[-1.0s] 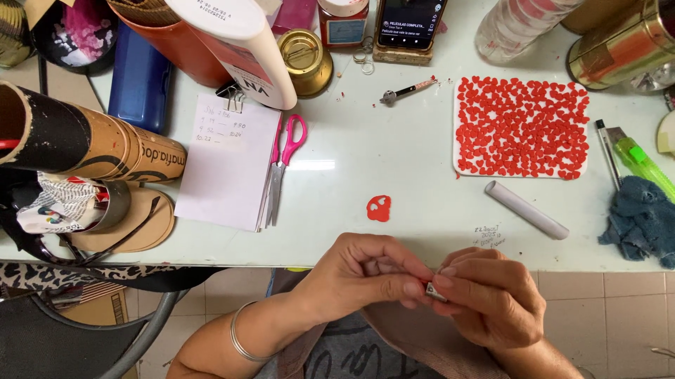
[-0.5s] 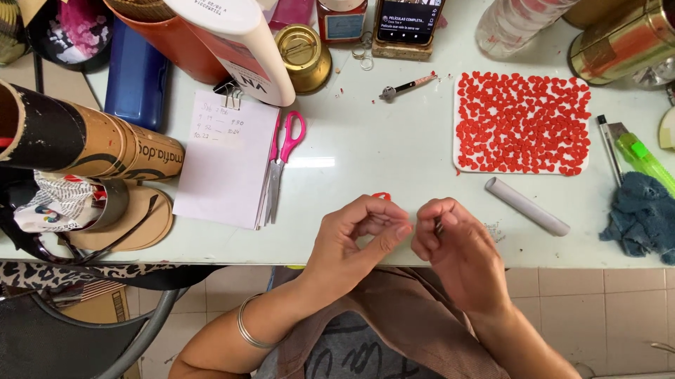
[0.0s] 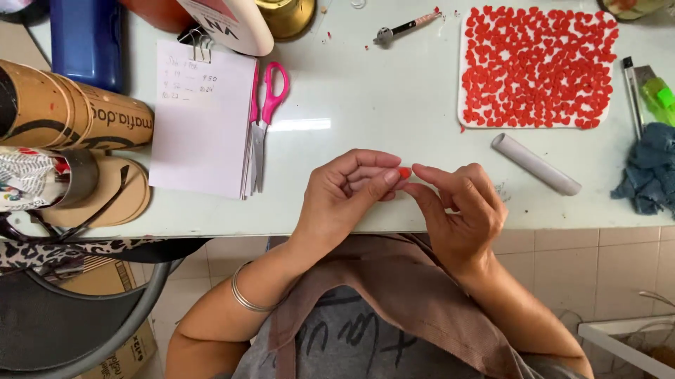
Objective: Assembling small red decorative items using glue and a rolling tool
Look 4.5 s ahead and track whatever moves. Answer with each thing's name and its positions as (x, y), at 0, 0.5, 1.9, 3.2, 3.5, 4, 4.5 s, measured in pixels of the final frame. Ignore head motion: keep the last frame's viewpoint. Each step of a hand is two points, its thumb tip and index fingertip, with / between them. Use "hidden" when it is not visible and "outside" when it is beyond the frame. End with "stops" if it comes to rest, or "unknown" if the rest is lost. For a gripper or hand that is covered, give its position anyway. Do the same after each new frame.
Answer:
small red clay heart: (404, 173) (411, 169) (588, 12) (612, 104) (613, 104) hidden hidden
left hand: (397, 174)/(400, 160) (401, 179)/(405, 163) (368, 170)/(363, 155) (373, 174)/(372, 168) (372, 174)/(371, 167) (356, 169)/(349, 142) (380, 196)/(376, 168)
right hand: (408, 180)/(418, 165) (419, 171)/(422, 166) (595, 18)/(599, 18) (626, 109)/(621, 105) (626, 109)/(627, 103) (594, 144)/(568, 153) (513, 170)/(490, 156)

